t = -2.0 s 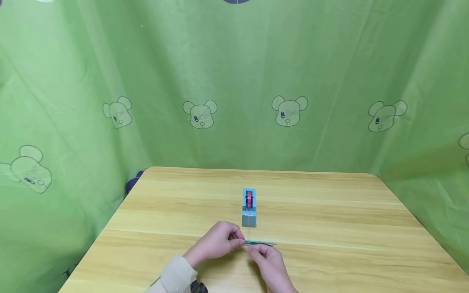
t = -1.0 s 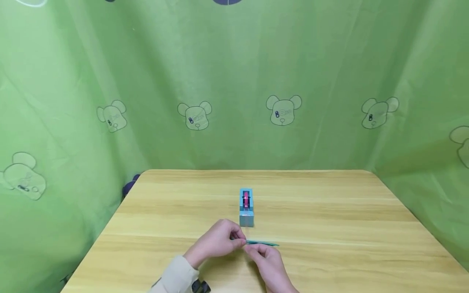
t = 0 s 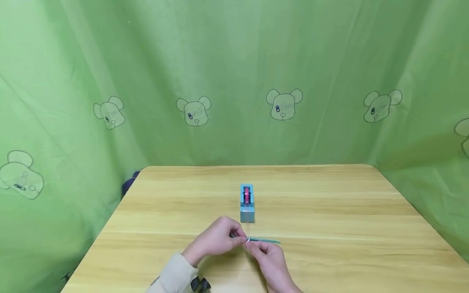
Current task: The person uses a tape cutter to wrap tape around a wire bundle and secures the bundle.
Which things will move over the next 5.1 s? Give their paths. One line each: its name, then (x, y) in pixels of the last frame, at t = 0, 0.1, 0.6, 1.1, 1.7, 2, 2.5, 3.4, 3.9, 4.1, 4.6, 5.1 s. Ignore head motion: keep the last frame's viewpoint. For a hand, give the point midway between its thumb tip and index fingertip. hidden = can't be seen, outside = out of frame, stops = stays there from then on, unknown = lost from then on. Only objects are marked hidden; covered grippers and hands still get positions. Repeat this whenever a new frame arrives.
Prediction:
right hand: (256, 241) (256, 241) (256, 241) (257, 241) (258, 241) (258, 241) (258, 240) (257, 242) (259, 248) (259, 251) (260, 242) (261, 232)

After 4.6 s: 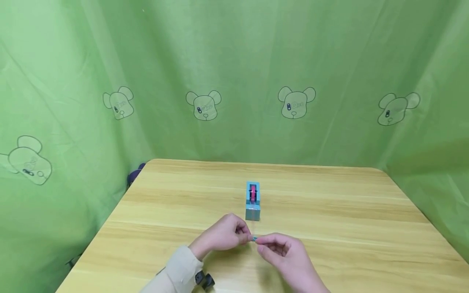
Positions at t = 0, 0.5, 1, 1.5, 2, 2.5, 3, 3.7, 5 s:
right hand: (267, 242) (269, 232) (270, 219) (272, 207) (273, 206) (271, 212) (268, 220) (266, 231) (265, 233)

